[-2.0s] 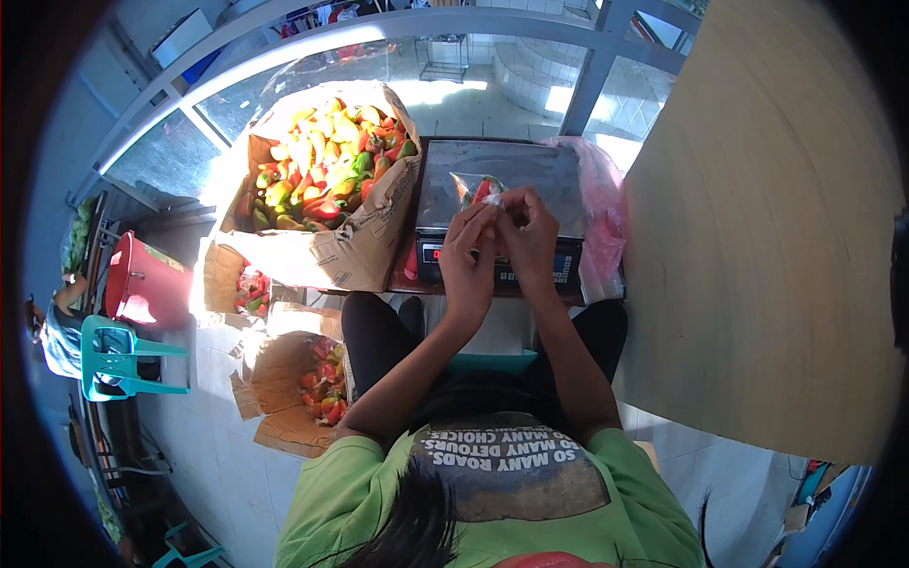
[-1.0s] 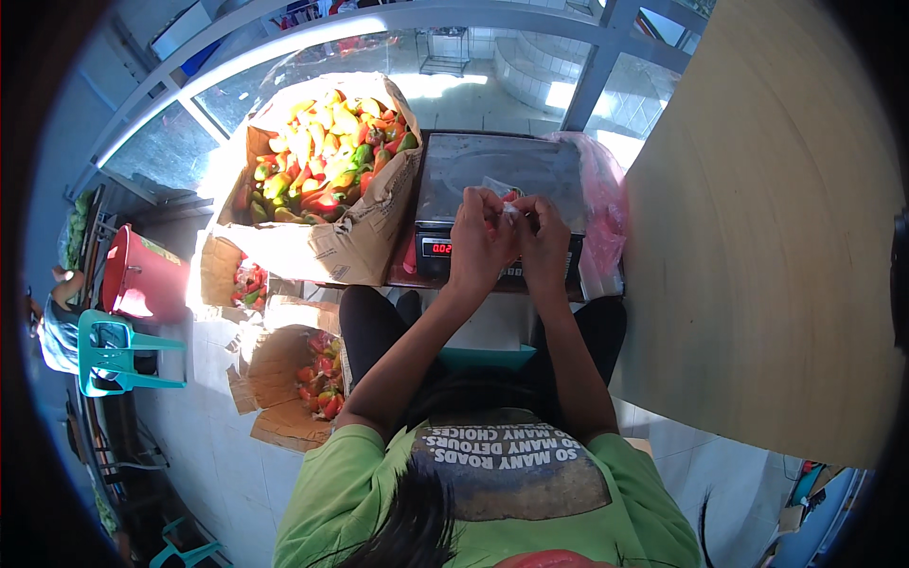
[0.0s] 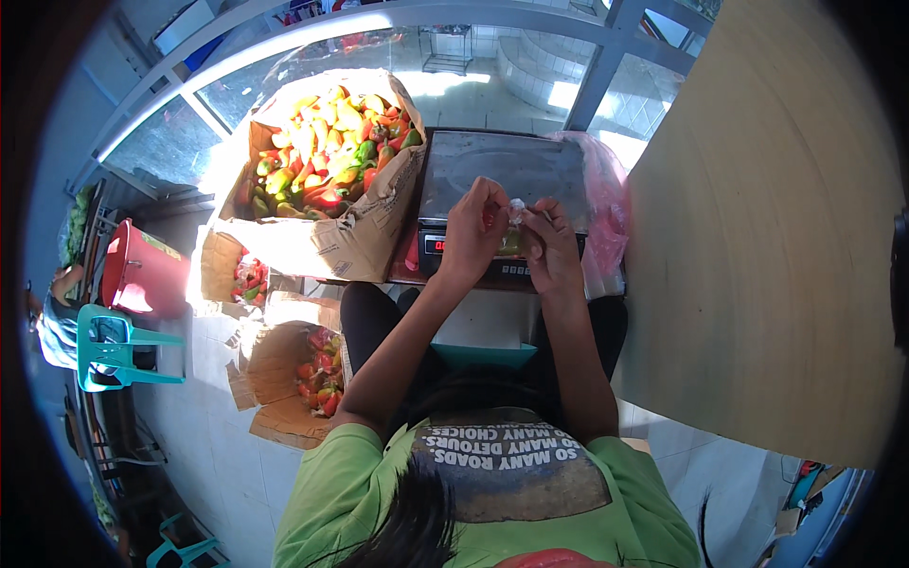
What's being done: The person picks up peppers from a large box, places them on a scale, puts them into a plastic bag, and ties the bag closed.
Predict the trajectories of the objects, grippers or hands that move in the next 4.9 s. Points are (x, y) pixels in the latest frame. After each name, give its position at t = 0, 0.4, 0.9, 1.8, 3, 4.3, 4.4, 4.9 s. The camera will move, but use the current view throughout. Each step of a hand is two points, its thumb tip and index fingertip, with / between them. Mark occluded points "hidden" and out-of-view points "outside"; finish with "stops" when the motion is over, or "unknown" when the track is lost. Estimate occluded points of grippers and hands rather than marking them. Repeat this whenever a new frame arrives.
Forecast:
small clear bag filled with peppers: (508, 231) (513, 236) (523, 248) (503, 266) (380, 320) (313, 380) (313, 380) hidden
left hand: (503, 209)/(499, 199) (509, 215)/(511, 204) (519, 233)/(524, 222) (492, 227)/(494, 222) (322, 306)/(323, 303) (310, 318)/(310, 316) (336, 301)/(337, 300) (387, 297)/(385, 299)
right hand: (529, 210)/(536, 203) (530, 210)/(536, 202) (536, 217)/(540, 208) (514, 245)/(524, 238) (605, 242)/(604, 238) (590, 271)/(599, 270) (586, 276)/(596, 275) (603, 265)/(604, 262)

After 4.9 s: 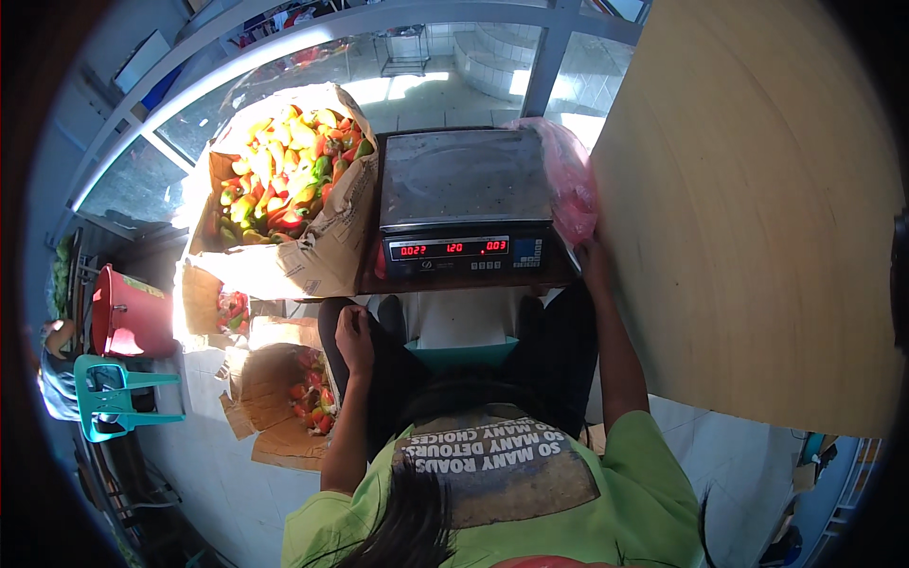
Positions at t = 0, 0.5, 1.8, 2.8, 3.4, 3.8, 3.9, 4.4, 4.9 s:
right hand: (577, 248)/(578, 244) (581, 235)/(586, 230) (574, 255)/(580, 247) (584, 244)/(585, 235) (590, 243)/(590, 237) (592, 235)/(593, 233) (590, 237)/(591, 237) (585, 253)/(592, 247) (581, 258)/(586, 256)

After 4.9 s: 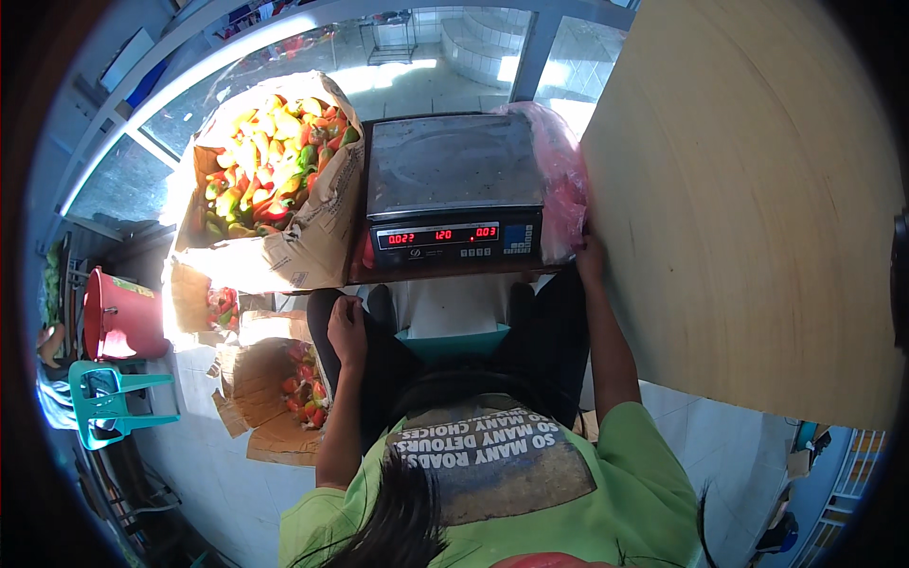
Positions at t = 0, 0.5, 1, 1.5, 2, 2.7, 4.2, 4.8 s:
empty clear plastic bag: hidden hidden hidden (608, 188) (598, 165) (516, 295) (465, 309) (460, 313)
left hand: (356, 300)/(355, 302) (357, 300)/(355, 302) (357, 301)/(355, 302) (356, 301)/(355, 303) (385, 291)/(401, 296) (427, 248)/(493, 255) (459, 275)/(451, 278) (450, 268)/(440, 282)
right hand: (573, 244)/(578, 242) (588, 237)/(591, 226) (590, 231)/(590, 221) (615, 180)/(612, 179) (643, 160)/(628, 155) (432, 316)/(433, 312) (492, 258)/(491, 254) (476, 254)/(487, 259)

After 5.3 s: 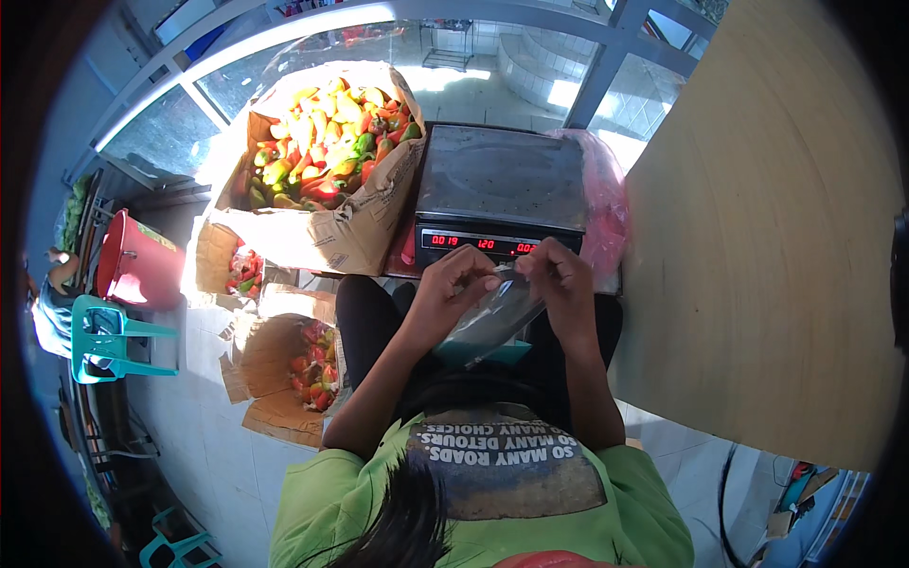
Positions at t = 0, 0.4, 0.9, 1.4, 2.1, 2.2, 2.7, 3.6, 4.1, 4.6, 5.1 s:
empty clear plastic bag: (494, 312) (497, 312) (506, 303) (513, 296) (514, 290) (514, 290) (505, 306) (501, 308) (499, 306) (501, 287) (499, 287)
left hand: (496, 280)/(482, 285) (489, 269)/(464, 278) (472, 262)/(467, 267) (473, 253)/(464, 265) (482, 260)/(471, 267) (477, 256)/(467, 263) (490, 267)/(486, 262) (492, 257)/(488, 261) (498, 258)/(494, 258) (467, 228)/(455, 251) (475, 233)/(467, 253)
right hand: (525, 257)/(527, 269) (536, 259)/(536, 267) (559, 250)/(562, 262) (579, 252)/(580, 263) (577, 264)/(580, 273) (576, 266)/(580, 276) (559, 268)/(563, 252) (517, 274)/(523, 281) (523, 267)/(532, 278) (538, 262)/(547, 273) (525, 257)/(527, 252)

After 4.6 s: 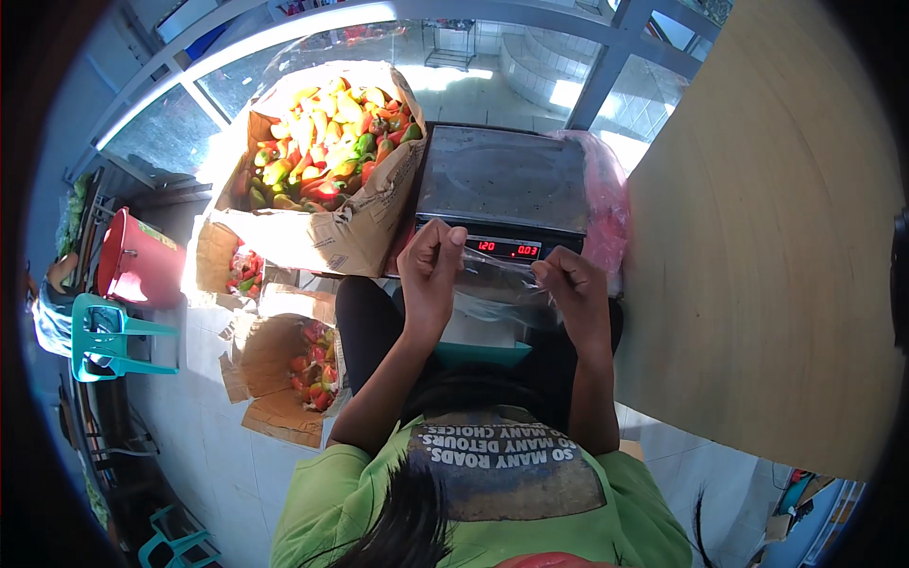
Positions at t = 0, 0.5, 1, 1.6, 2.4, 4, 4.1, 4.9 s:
empty clear plastic bag: (500, 290) (498, 290) (502, 301) (501, 303) (501, 316) (499, 312) (499, 312) (477, 327)
left hand: (466, 231)/(454, 253) (474, 236)/(466, 256) (482, 248)/(485, 255) (494, 253)/(484, 264) (500, 263)/(496, 267) (496, 253)/(493, 257) (494, 254)/(487, 266) (494, 253)/(486, 255)
right hand: (537, 266)/(546, 276) (524, 261)/(526, 255) (509, 263)/(516, 271) (512, 265)/(520, 269) (514, 267)/(515, 273) (515, 266)/(524, 263) (514, 265)/(522, 263) (493, 272)/(506, 271)

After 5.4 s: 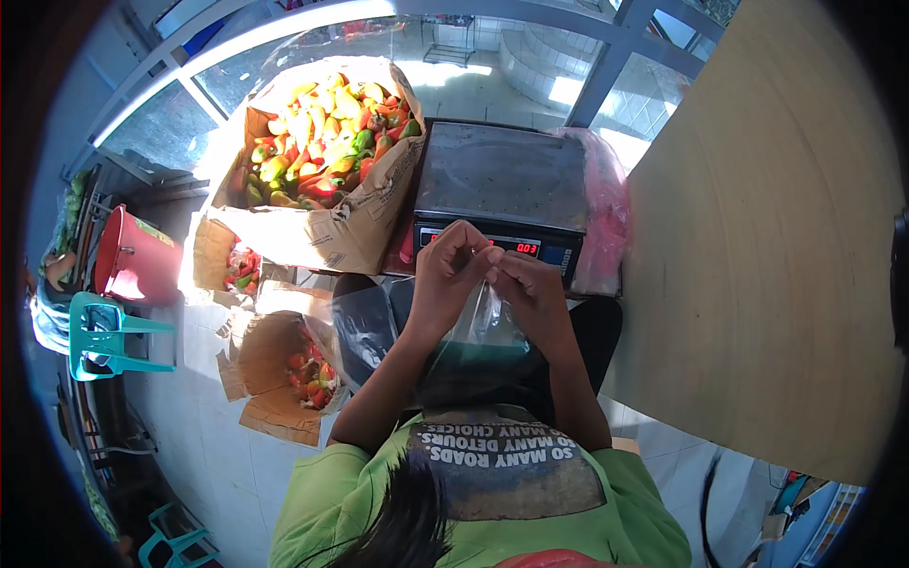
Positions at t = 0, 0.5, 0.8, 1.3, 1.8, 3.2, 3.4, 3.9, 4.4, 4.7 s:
empty clear plastic bag: (462, 338) (466, 338) (472, 335) (476, 329) (476, 320) (476, 314) (477, 316) (480, 303) (480, 308) (483, 310)
left hand: (493, 252)/(486, 256) (493, 246)/(498, 242) (494, 254)/(492, 253) (489, 246)/(485, 248) (486, 241)/(476, 253) (477, 230)/(480, 242) (488, 246)/(487, 254) (486, 239)/(468, 252) (496, 245)/(473, 263) (489, 243)/(482, 265)
right hand: (487, 275)/(493, 272) (500, 268)/(519, 271) (504, 260)/(516, 271) (512, 252)/(516, 262) (513, 248)/(512, 265) (511, 257)/(514, 264) (513, 257)/(516, 264) (512, 260)/(519, 267) (498, 272)/(502, 264) (509, 266)/(510, 266)

